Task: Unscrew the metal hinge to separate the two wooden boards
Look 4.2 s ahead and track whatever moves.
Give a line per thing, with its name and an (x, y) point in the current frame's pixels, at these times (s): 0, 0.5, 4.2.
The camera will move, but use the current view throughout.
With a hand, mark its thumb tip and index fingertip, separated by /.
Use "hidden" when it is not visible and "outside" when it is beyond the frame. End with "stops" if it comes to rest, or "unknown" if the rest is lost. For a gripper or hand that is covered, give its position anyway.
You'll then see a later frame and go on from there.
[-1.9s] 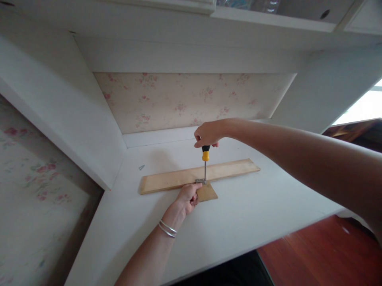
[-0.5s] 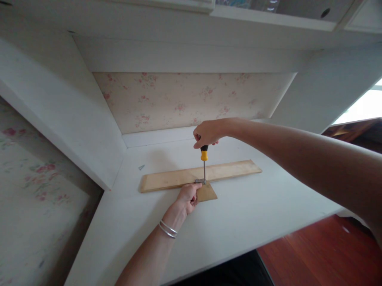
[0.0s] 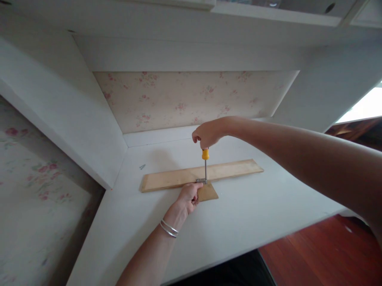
right hand: (200, 150)/(200, 145) (200, 146)/(207, 142) (204, 148)/(203, 142)

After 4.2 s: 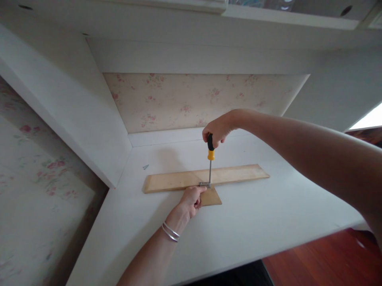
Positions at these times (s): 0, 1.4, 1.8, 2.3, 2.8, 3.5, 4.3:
yellow and black screwdriver: (211, 156) (212, 154) (210, 154) (211, 154) (216, 148) (243, 181) (241, 189)
left hand: (208, 188)/(200, 193) (207, 188)/(202, 194) (207, 189)/(201, 194) (207, 189)/(200, 195) (209, 188)/(204, 193) (210, 189)/(206, 196) (213, 191)/(214, 192)
right hand: (210, 151)/(208, 145) (209, 150)/(208, 145) (208, 147)/(208, 143) (216, 148)/(205, 144) (223, 145)/(218, 142) (257, 188)/(253, 181) (254, 198)/(250, 192)

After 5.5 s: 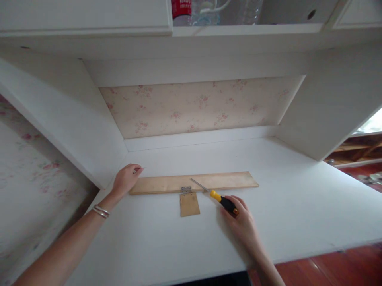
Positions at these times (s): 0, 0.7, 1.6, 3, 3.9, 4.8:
yellow and black screwdriver: (215, 195) (213, 196) (212, 195) (181, 161) stops
small metal screw: (142, 169) (132, 169) hidden hidden hidden hidden
left hand: (142, 169)/(141, 170) (133, 167)/(132, 169) (144, 175)/(146, 175) (180, 188)/(178, 180) (181, 188)/(178, 179) (183, 189)/(180, 180)
right hand: (224, 208)/(225, 198) (222, 208)/(223, 198) (220, 207)/(222, 198) (179, 150)/(184, 144) stops

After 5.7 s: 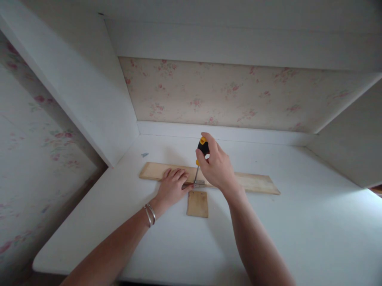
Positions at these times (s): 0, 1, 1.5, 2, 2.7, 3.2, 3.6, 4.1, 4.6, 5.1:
yellow and black screwdriver: (199, 160) (197, 162) (197, 165) (199, 163) (198, 164) (198, 165) (197, 166) (194, 166) stops
right hand: (200, 150)/(201, 134) (197, 151)/(201, 134) (196, 152)/(199, 137) (195, 154)/(198, 141) (197, 154)/(200, 141) (195, 154)/(201, 142) (198, 155)/(200, 143) (195, 154)/(202, 151) (190, 158)/(200, 153) (189, 161)/(196, 154)

